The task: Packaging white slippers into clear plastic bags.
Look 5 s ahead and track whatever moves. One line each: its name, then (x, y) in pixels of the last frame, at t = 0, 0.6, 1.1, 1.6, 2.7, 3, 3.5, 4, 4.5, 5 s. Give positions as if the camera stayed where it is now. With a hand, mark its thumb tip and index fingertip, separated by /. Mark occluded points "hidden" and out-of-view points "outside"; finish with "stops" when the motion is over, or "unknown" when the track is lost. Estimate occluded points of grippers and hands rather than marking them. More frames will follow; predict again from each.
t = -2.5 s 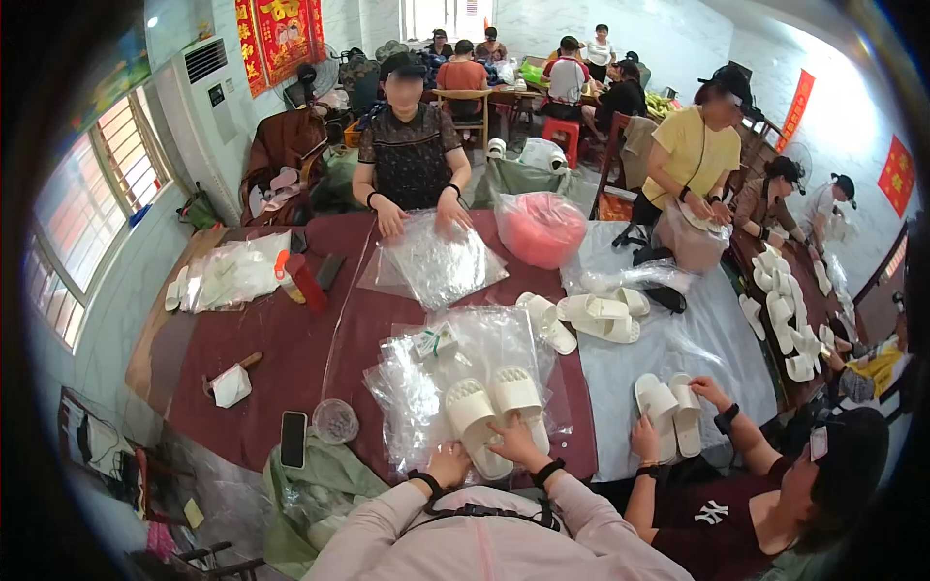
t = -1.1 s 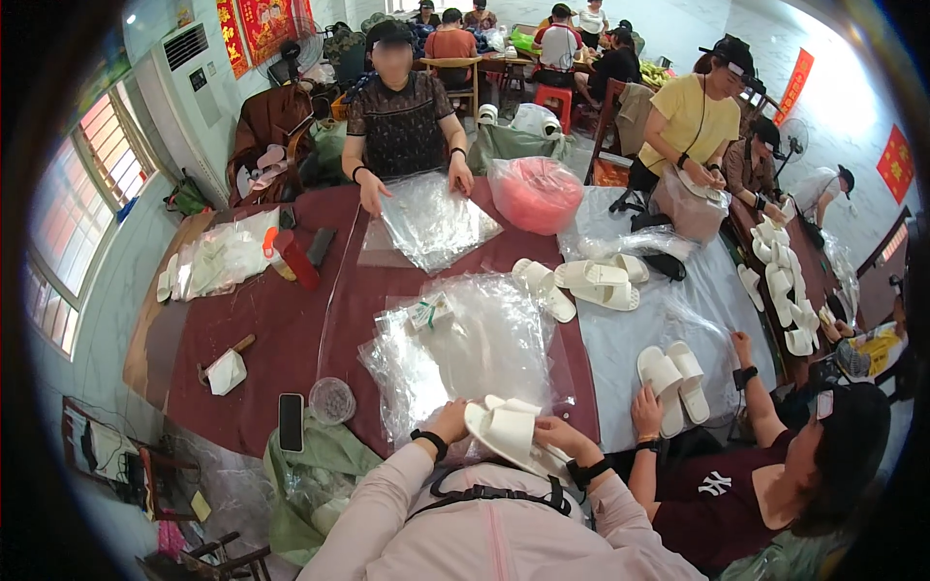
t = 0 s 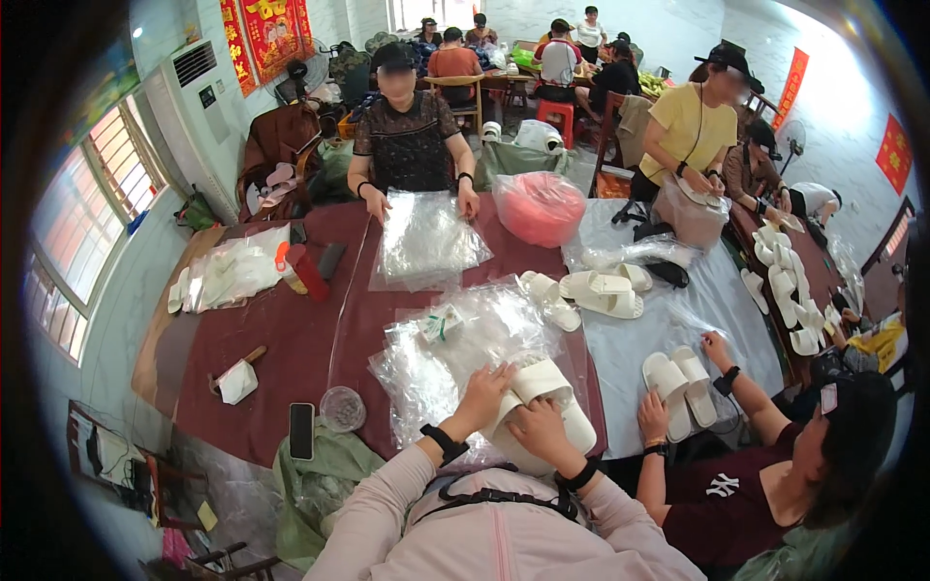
pair of white slippers: (539, 410) (515, 399) (511, 390) (516, 369) (499, 389) (529, 425) (455, 444) (336, 520) hidden hidden
clear plastic bag: (487, 363) (498, 377) (505, 377) (514, 383) (499, 395) (529, 424) (465, 439) (353, 528) hidden hidden
green woven sack: (323, 491) (323, 491) (323, 491) (323, 491) (323, 491) (323, 491) (337, 509) (337, 520) (340, 516) (347, 507)
left hand: (506, 387)/(512, 366) (514, 395)/(524, 369) (521, 415)/(542, 393) (540, 434)/(569, 410) (535, 433)/(542, 426) (512, 455)/(508, 417) (405, 544)/(373, 513) (330, 562)/(320, 558) (322, 549)/(312, 543) (347, 518)/(341, 516)
right hand: (512, 425)/(521, 415) (508, 419)/(512, 408) (507, 411)/(508, 395) (499, 381)/(506, 367) (519, 419)/(527, 389) (567, 413)/(562, 399) (514, 432)/(508, 414) (360, 524)/(340, 525) (410, 503)/(393, 482) (493, 430)/(502, 408)

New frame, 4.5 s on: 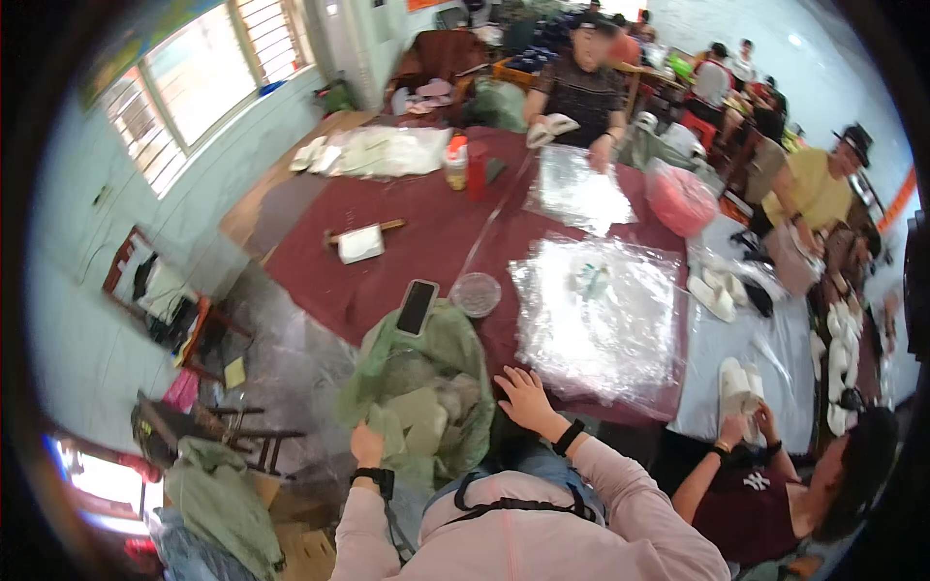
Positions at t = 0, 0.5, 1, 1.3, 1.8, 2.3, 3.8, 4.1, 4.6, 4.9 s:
stack of clear plastic bags: (599, 320) (599, 320) (610, 310) (612, 312) (615, 310) (608, 302) (611, 305) (613, 304) (605, 297) (605, 297)
green woven sack: (418, 399) (435, 390) (467, 322) stops
left hand: (374, 431)/(365, 422) (417, 406)/(410, 404) (580, 332)/(584, 314) (584, 303)/(585, 274) (577, 294)/(560, 270) (566, 298)/(550, 279) (564, 388)/(579, 369) (562, 385)/(575, 366) (558, 379)/(572, 370) (565, 380)/(568, 373)
right hand: (502, 404)/(497, 378) (595, 364)/(609, 348) (584, 397)/(587, 377) (597, 375)/(606, 358) (658, 360)/(671, 361) (649, 345)/(657, 335) (598, 404)/(612, 380) (600, 399)/(610, 375) (647, 356)/(648, 353) (688, 328)/(694, 316)

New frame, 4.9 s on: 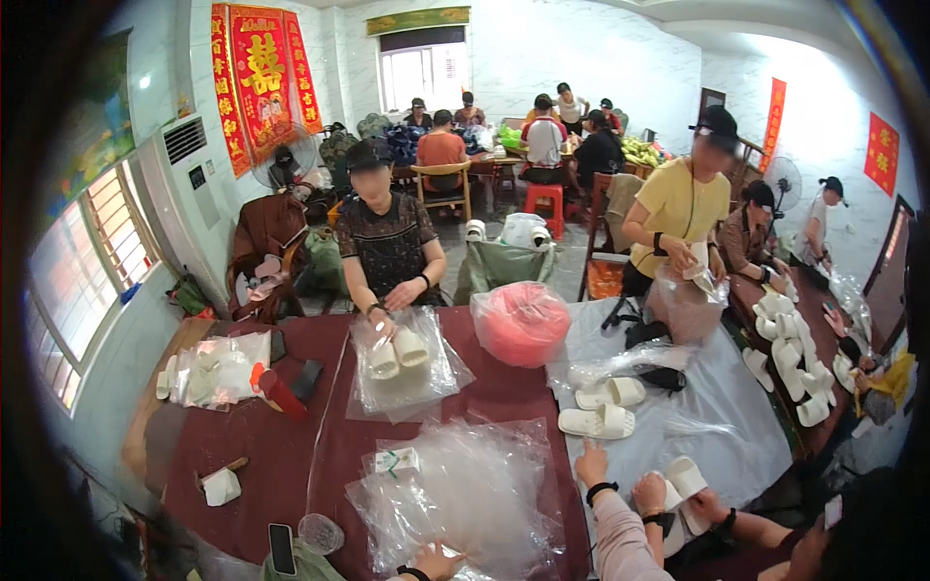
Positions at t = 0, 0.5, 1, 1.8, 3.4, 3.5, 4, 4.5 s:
white slipper: (597, 423) (596, 424) (597, 425) (480, 544) (452, 543) stops
white slipper: (610, 394) (610, 394) (610, 394) (518, 509) (477, 536) stops
left hand: (459, 566)/(463, 554) (441, 577)/(464, 560) (442, 567)/(465, 553) (455, 549)/(463, 536) (456, 565)/(462, 548) (453, 565)/(469, 548) (459, 562)/(473, 547) (461, 557)/(474, 544)
right hand: (582, 458)/(587, 440) (600, 433)/(603, 428) (603, 450)/(607, 444) (533, 515)/(527, 521) (469, 552)/(493, 515) (470, 551)/(492, 515) (475, 536)/(491, 520) (476, 556)/(474, 532)

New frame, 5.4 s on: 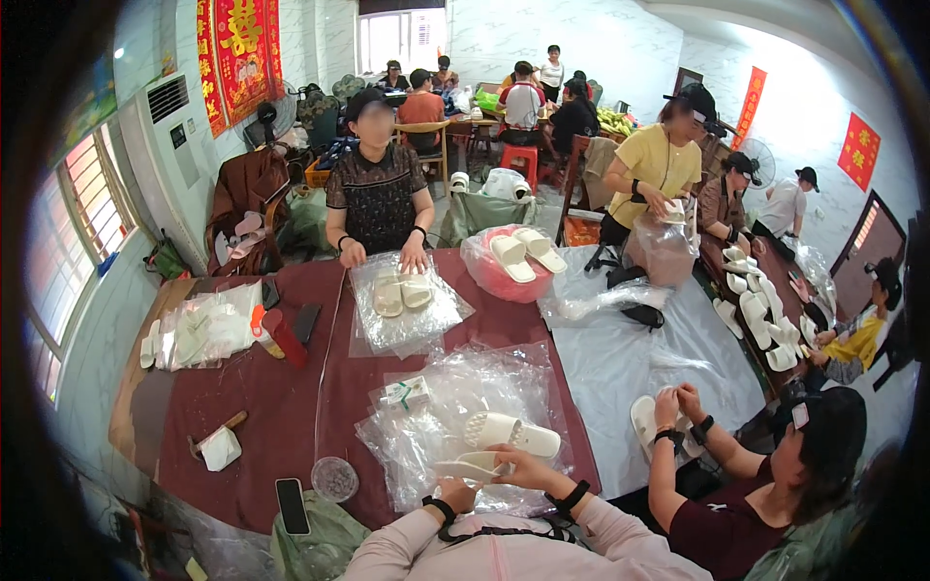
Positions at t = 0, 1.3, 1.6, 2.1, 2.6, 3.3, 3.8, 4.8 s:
white slipper: (474, 468) (523, 400) (495, 450) (491, 449) (490, 471) (503, 450) (540, 504) (549, 493)
white slipper: (511, 434) (511, 434) (511, 434) (511, 434) (512, 431) (520, 421) (502, 477) (530, 459)
left hand: (471, 498)/(478, 486) (469, 500)/(480, 484) (469, 503)/(480, 484) (470, 503)/(480, 485) (472, 500)/(480, 486) (482, 505)/(483, 480) (477, 492)/(478, 486) (488, 449)/(489, 452)
right hand: (492, 480)/(497, 470) (521, 428)/(516, 417) (519, 456)/(504, 448) (510, 466)/(505, 451) (511, 457)/(510, 441) (524, 438)/(523, 433) (539, 480)/(528, 479) (563, 472)/(555, 466)

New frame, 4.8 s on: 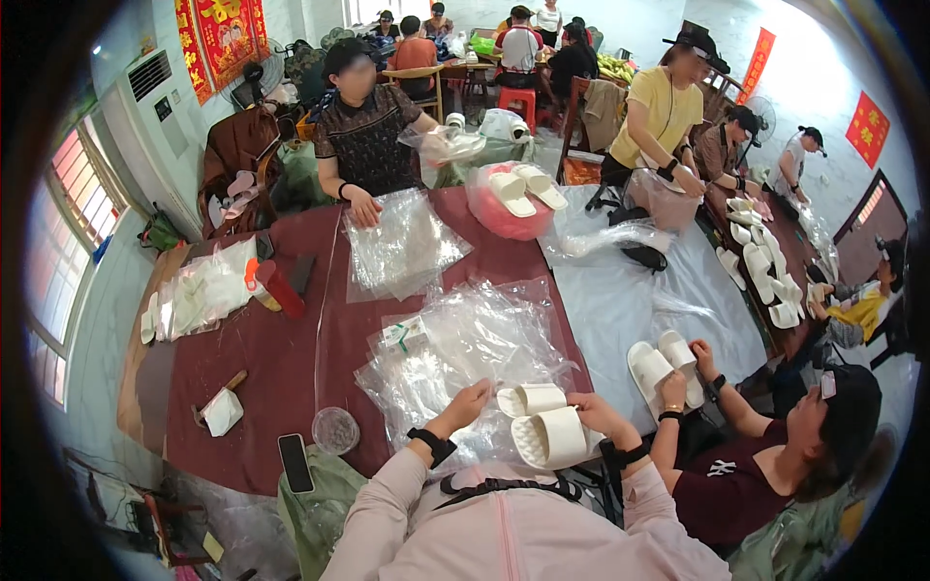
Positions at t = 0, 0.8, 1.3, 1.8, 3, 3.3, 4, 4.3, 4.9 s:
white slipper: (552, 439) (528, 417) (544, 442) (524, 411) (503, 366) (484, 364) (464, 377) (459, 391) (459, 391)
white slipper: (533, 399) (566, 385) (516, 404) (552, 390) (543, 348) (521, 346) (505, 365) (503, 376) (499, 376)
clear plastic bag: (487, 366) (492, 359) (486, 356) (502, 365) (514, 360) (493, 361) (484, 375) (482, 389) (480, 396)
left hand: (491, 391)/(492, 395) (514, 399)/(515, 370) (486, 371)/(496, 365) (503, 391)/(509, 375) (530, 436)/(542, 397) (471, 376)/(462, 364) (459, 395)/(463, 397) (461, 417)/(464, 417) (474, 435)/(474, 418)
right hand: (567, 416)/(559, 410) (550, 408)/(552, 404) (550, 419)/(548, 417) (544, 404)/(547, 402) (529, 372)/(536, 368) (512, 368)/(513, 368) (487, 417)/(481, 400) (493, 444)/(487, 436) (501, 452)/(488, 433)

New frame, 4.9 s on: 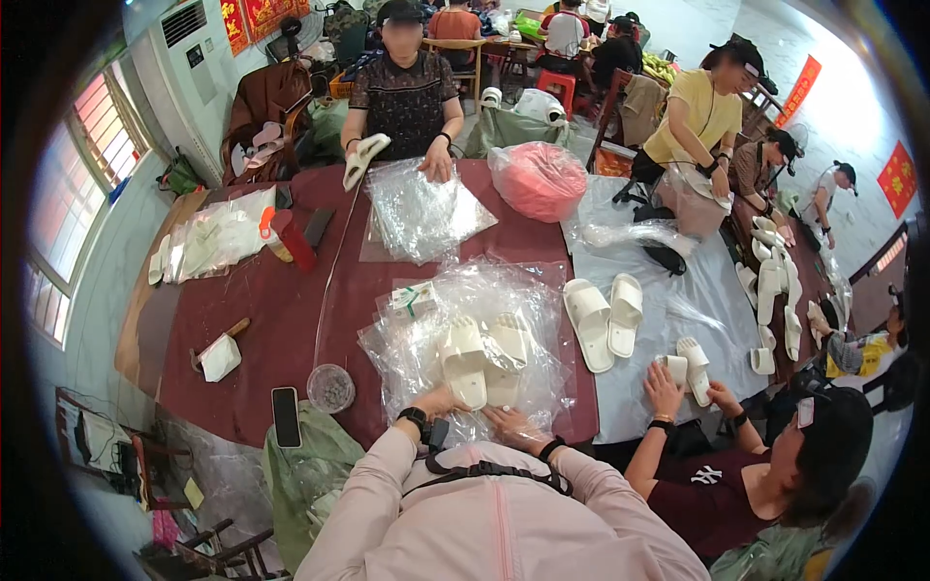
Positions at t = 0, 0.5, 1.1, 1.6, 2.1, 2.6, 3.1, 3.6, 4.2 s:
white slipper: (464, 363) (466, 357) (468, 356) (470, 352) (465, 344) (476, 327) (479, 348) (478, 364) (454, 430)
white slipper: (506, 353) (508, 354) (510, 347) (512, 344) (506, 344) (516, 335) (518, 348) (508, 356) (495, 393)
clear plastic bag: (484, 370) (486, 367) (488, 364) (489, 362) (486, 357) (495, 347) (495, 358) (495, 370) (491, 424)
left hand: (471, 409)/(474, 392) (472, 407)/(478, 386) (475, 408)/(478, 397) (479, 402)/(481, 395) (475, 389)/(476, 391) (487, 356)/(495, 356) (506, 399)/(509, 389) (504, 386)/(506, 387) (520, 447)/(547, 436)
right hand: (495, 431)/(486, 409) (513, 420)/(513, 412) (509, 423)/(508, 397) (513, 417)/(513, 396) (496, 430)/(494, 408) (533, 385)/(546, 356) (487, 416)/(527, 367) (529, 398)/(530, 376) (546, 473)/(534, 446)

